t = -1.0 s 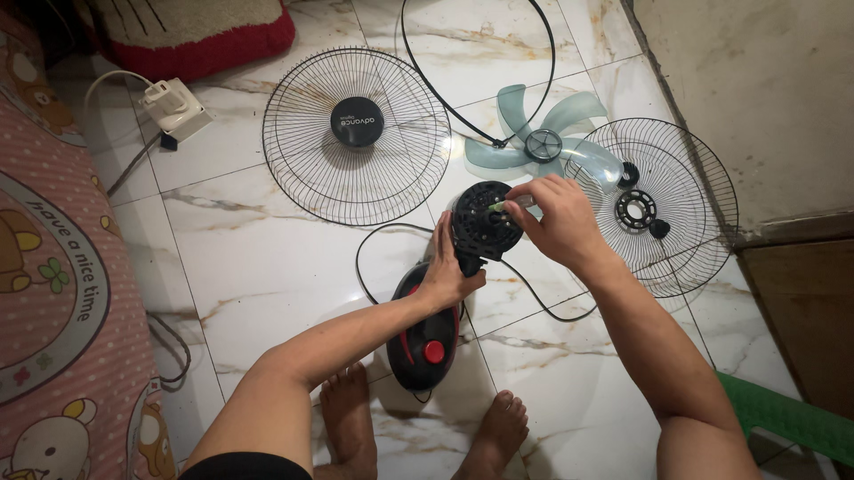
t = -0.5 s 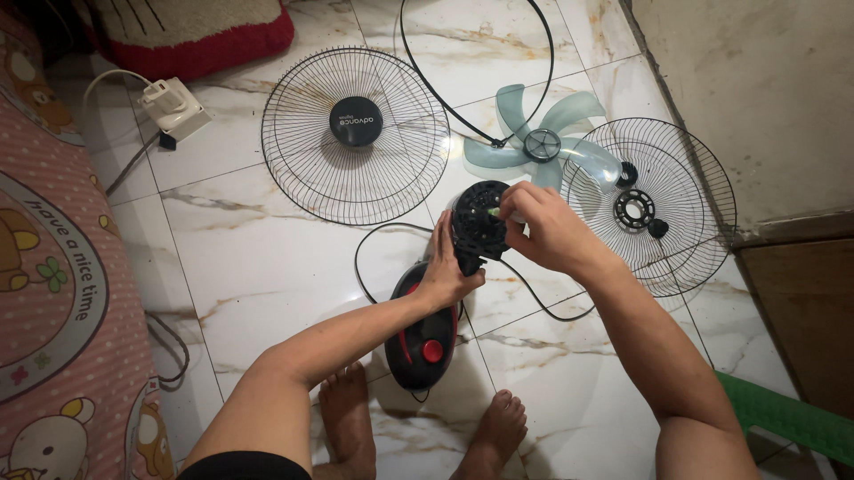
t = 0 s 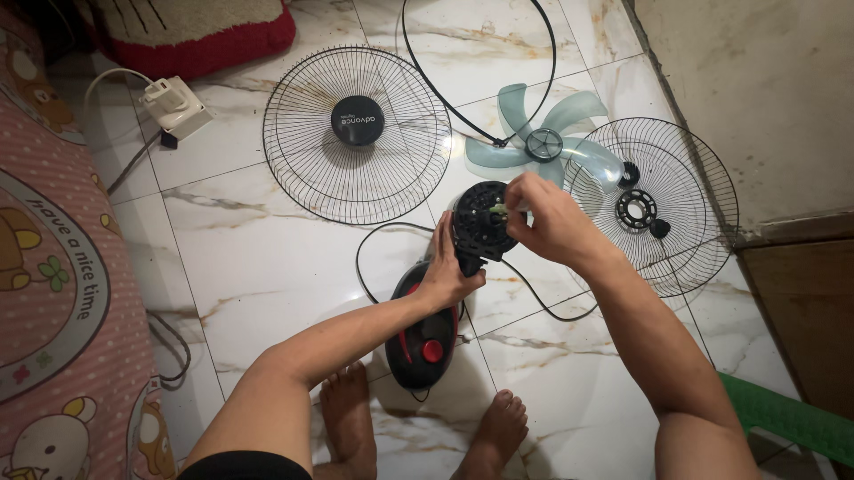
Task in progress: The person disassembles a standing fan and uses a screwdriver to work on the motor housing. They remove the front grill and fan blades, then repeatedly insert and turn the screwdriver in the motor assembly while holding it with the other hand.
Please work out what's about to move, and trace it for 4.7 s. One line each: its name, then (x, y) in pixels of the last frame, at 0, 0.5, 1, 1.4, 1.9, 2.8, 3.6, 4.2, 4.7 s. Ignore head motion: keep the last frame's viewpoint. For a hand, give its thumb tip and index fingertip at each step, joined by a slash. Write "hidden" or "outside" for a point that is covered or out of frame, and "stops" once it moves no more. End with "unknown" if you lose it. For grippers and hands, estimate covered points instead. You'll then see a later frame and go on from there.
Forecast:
right hand: (512, 221)/(514, 202) (505, 219)/(508, 201) (498, 212)/(499, 194) (506, 207)/(521, 199) (492, 204)/(518, 198) (509, 204)/(514, 191) (506, 214)/(525, 207) (501, 213)/(527, 215) (514, 206)/(509, 199)

